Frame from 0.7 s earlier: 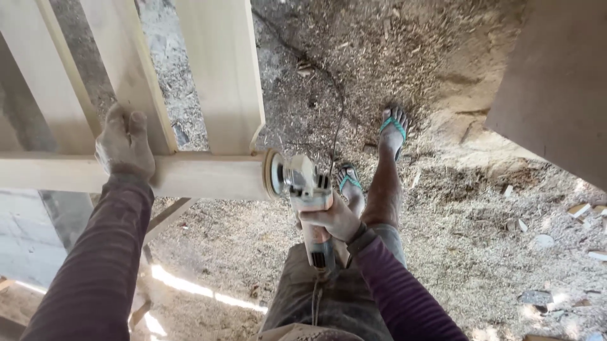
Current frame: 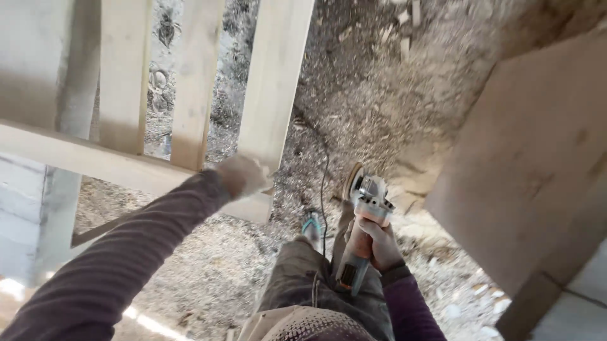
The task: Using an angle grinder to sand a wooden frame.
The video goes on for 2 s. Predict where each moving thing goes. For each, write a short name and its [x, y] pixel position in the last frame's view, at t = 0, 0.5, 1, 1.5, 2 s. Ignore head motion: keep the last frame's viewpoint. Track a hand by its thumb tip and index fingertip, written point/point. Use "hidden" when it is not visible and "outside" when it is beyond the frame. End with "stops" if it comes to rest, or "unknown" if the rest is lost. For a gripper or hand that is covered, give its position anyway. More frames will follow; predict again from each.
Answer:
orange and grey angle grinder: [365, 225] [403, 186] [424, 79] outside outside
slatted wooden frame: [197, 62] [221, 42] [231, 13] outside outside
left hand: [262, 188]/[260, 185] [285, 182]/[284, 181] [288, 197]/[285, 197] unknown
right hand: [361, 226]/[355, 213] [405, 171]/[399, 161] [424, 60]/[416, 58] outside outside

